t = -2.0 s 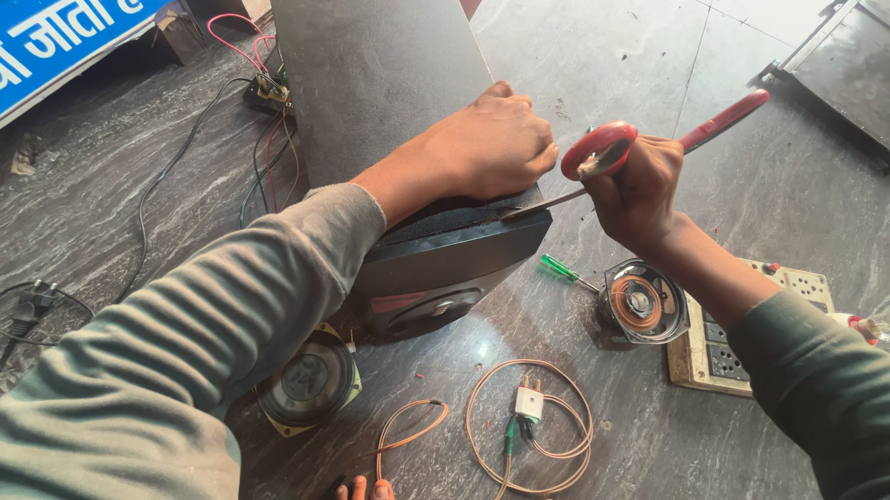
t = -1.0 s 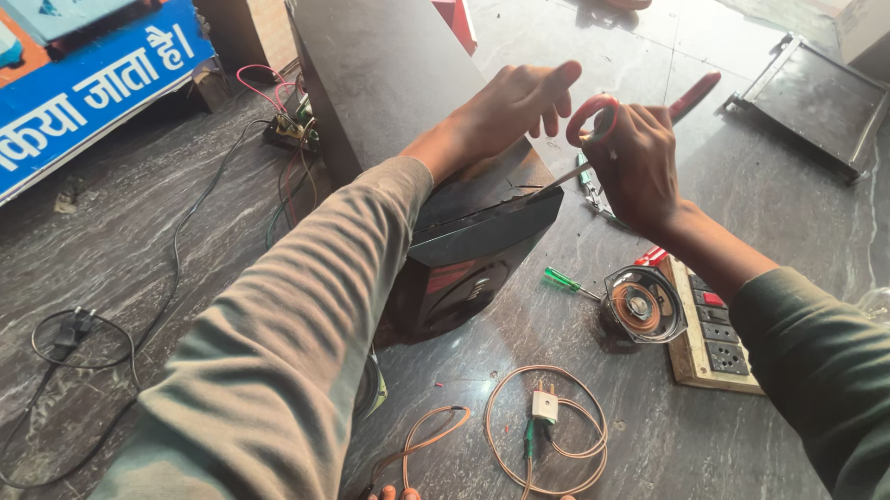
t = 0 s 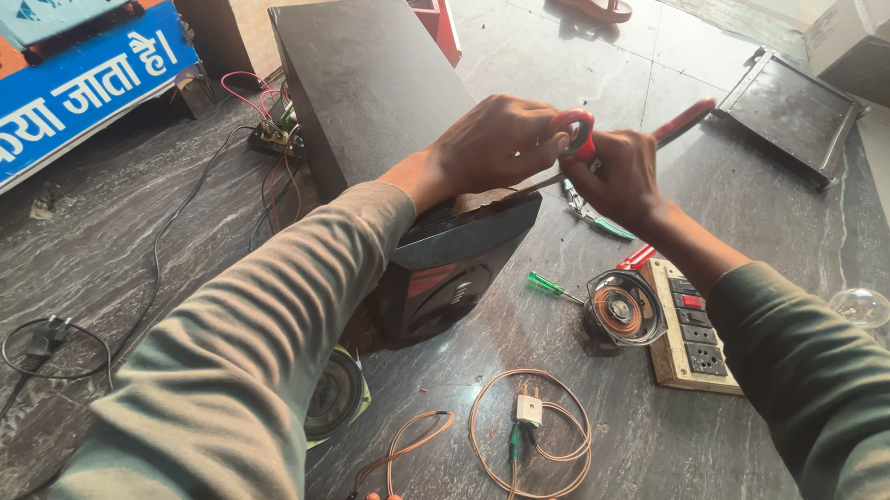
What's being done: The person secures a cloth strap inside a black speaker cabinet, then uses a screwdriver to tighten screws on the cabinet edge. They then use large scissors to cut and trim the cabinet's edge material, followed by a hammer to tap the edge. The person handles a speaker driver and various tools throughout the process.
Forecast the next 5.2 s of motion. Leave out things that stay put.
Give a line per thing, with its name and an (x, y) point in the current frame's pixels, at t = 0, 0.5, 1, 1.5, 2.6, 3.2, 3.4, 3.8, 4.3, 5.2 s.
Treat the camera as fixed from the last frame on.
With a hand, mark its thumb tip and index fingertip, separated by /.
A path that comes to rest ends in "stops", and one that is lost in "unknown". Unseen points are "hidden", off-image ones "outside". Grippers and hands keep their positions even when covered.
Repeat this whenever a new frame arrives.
large red-handled scissors: (591, 156) (610, 148) (615, 147) (604, 143) (601, 151) (610, 160) (603, 159) (596, 151) (600, 163) (572, 139)
left hand: (570, 142)/(571, 140) (571, 124)/(544, 131) (550, 148)/(521, 157) (539, 143)/(514, 147) (563, 180)/(542, 179) (561, 183)/(545, 183) (563, 185)/(550, 185) (576, 167)/(547, 187) (574, 176)/(535, 177) (582, 139)/(538, 164)
right hand: (563, 147)/(578, 162) (589, 140)/(600, 148) (594, 141)/(600, 145) (584, 140)/(594, 145) (572, 149)/(591, 132) (635, 137)/(578, 171) (598, 117)/(595, 129) (598, 130)/(599, 127) (609, 139)/(605, 143) (579, 111)/(577, 117)

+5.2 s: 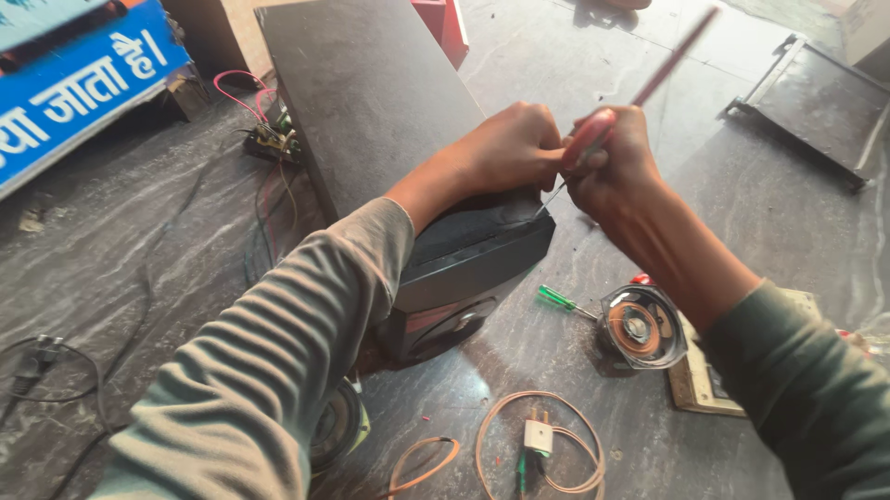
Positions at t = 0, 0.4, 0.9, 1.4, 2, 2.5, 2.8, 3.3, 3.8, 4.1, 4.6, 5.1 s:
large red-handled scissors: (587, 153) (606, 175) (637, 169) (637, 170) (637, 170) (625, 167) (621, 163) (613, 170) (617, 172) (617, 168) (610, 167) (606, 166)
left hand: (600, 164)/(549, 187) (588, 189)/(552, 189) (584, 199)/(559, 209) (585, 200)/(555, 209) (580, 211)/(554, 222) (579, 208)/(550, 216) (581, 204)/(553, 210) (585, 205)/(553, 209) (586, 208)/(544, 211) (584, 204)/(551, 208) (577, 200)/(568, 206) (595, 178)/(555, 201)
right hand: (596, 121)/(594, 128) (618, 147)/(614, 152) (658, 144)/(649, 148) (651, 145)/(652, 147) (645, 153)/(646, 153) (634, 146)/(636, 149) (633, 140)/(632, 147) (620, 153)/(616, 156) (624, 161)/(618, 164) (622, 155)/(621, 158) (615, 151)/(616, 156) (610, 145)/(613, 149)

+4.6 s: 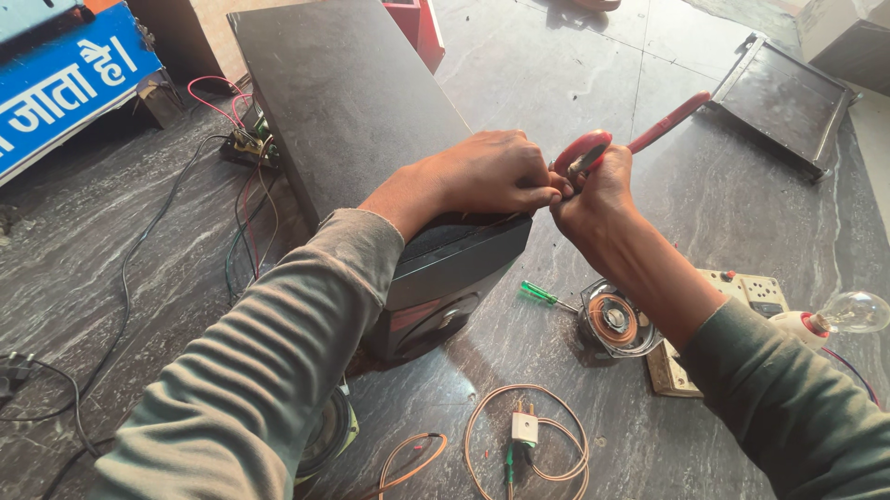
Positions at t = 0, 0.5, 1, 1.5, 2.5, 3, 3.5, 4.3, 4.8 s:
large red-handled scissors: (584, 164) (580, 163) (577, 157) (551, 139) (605, 169) (593, 159) (597, 174) (595, 168) (586, 149)
left hand: (554, 196)/(546, 202) (570, 175)/(534, 198) (558, 195)/(531, 196) (545, 167)/(528, 146) (620, 152)/(635, 159) (604, 117)/(610, 160) (613, 132)/(617, 170) (627, 124)/(604, 156) (622, 113)/(603, 144)
right hand: (589, 149)/(590, 153) (584, 143)/(586, 147) (583, 140)/(583, 144) (545, 116)/(547, 112) (618, 140)/(592, 136) (611, 133)/(589, 141) (616, 133)/(594, 140) (619, 121)/(577, 140) (583, 104)/(566, 134)

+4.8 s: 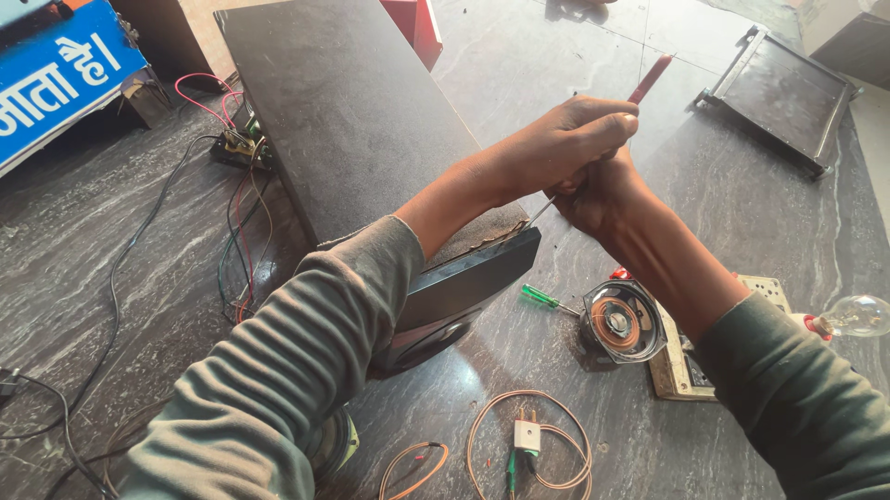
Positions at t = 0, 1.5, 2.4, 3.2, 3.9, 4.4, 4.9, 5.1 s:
large red-handled scissors: (591, 156) (601, 194) (619, 148) (579, 182) (599, 139) (591, 130) (599, 127) (601, 125)
black speaker cabinet: (369, 167) (369, 167) (369, 167) (388, 176) (431, 152) (447, 150) (438, 141) (438, 141)
left hand: (632, 121)/(611, 153) (634, 145)/(611, 190) (600, 82)/(610, 109) (533, 162)/(504, 169) (610, 130)/(591, 126) (614, 102)/(602, 106) (625, 73)/(625, 120) (629, 73)/(617, 123)
right hand: (587, 107)/(570, 138) (612, 142)/(586, 177) (625, 108)/(621, 117) (586, 149)/(572, 162) (597, 112)/(581, 126) (583, 99)/(576, 112) (600, 89)/(591, 94) (601, 99)/(592, 111)

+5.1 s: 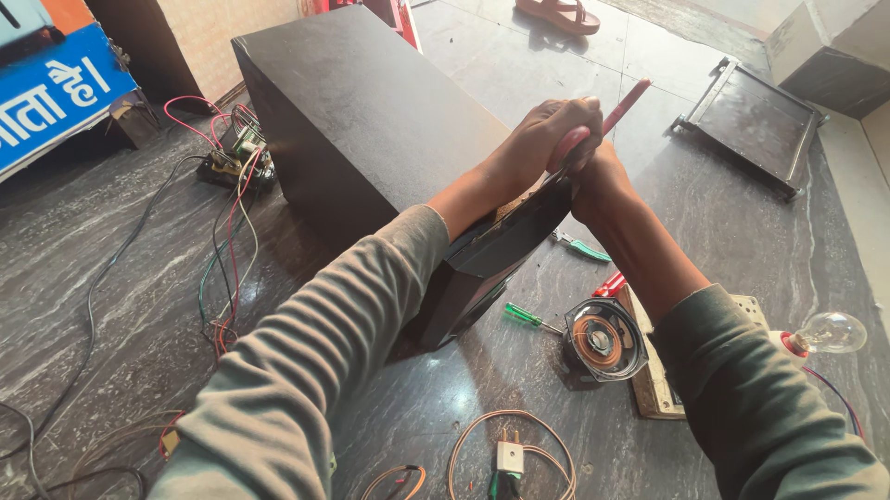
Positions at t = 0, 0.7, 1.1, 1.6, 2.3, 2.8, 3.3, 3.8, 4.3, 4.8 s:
large red-handled scissors: (570, 150) (564, 130) (659, 117) (651, 149) (572, 230) (530, 232) (564, 238) (566, 233) (549, 227) (551, 223)
black speaker cabinet: (396, 167) (396, 167) (368, 177) (388, 180) (398, 169) (394, 167) (399, 171) (397, 169) (398, 181) (399, 170)
left hand: (590, 102)/(582, 148) (567, 78)/(572, 126) (528, 189)/(532, 158) (458, 268)/(488, 150) (518, 234)/(516, 124) (508, 224)/(516, 125) (513, 234)/(518, 126) (513, 234)/(517, 127) (535, 144)/(542, 119) (559, 167)/(529, 142)
right hand: (572, 125)/(564, 137) (560, 105)/(541, 119) (694, 84)/(677, 92) (660, 135)/(671, 147) (534, 238)/(561, 233) (485, 244)/(524, 233) (522, 240)/(550, 217) (527, 235)/(542, 245) (499, 233)/(530, 245) (498, 251)/(547, 205)

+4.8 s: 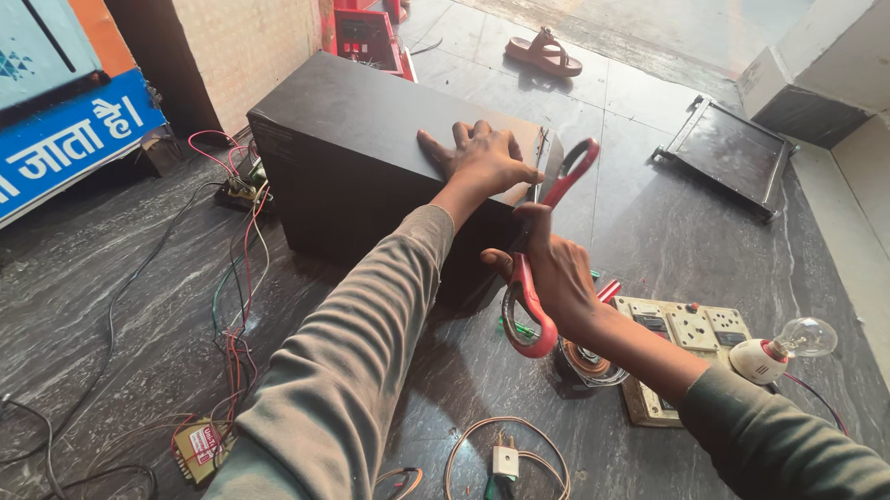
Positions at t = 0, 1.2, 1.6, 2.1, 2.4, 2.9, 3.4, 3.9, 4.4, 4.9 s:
large red-handled scissors: (533, 229) (527, 214) (591, 218) (615, 112) (603, 82) (605, 59) (597, 85) (617, 104) (602, 98) (611, 98)
left hand: (540, 183)/(514, 162) (535, 180)/(514, 164) (522, 169)/(520, 147) (519, 160)/(522, 147) (532, 140)/(532, 110) (535, 136)/(529, 126) (546, 149)/(528, 131) (531, 134)/(527, 134) (529, 135)/(525, 133) (533, 142)/(528, 141)
right hand: (486, 255)/(529, 214) (491, 225)/(516, 225) (568, 192)/(565, 206) (596, 91)/(593, 104) (593, 63)/(590, 74) (589, 47)/(579, 61) (578, 72)/(572, 82) (608, 86)/(599, 83) (590, 76)/(583, 82) (599, 81)/(593, 90)

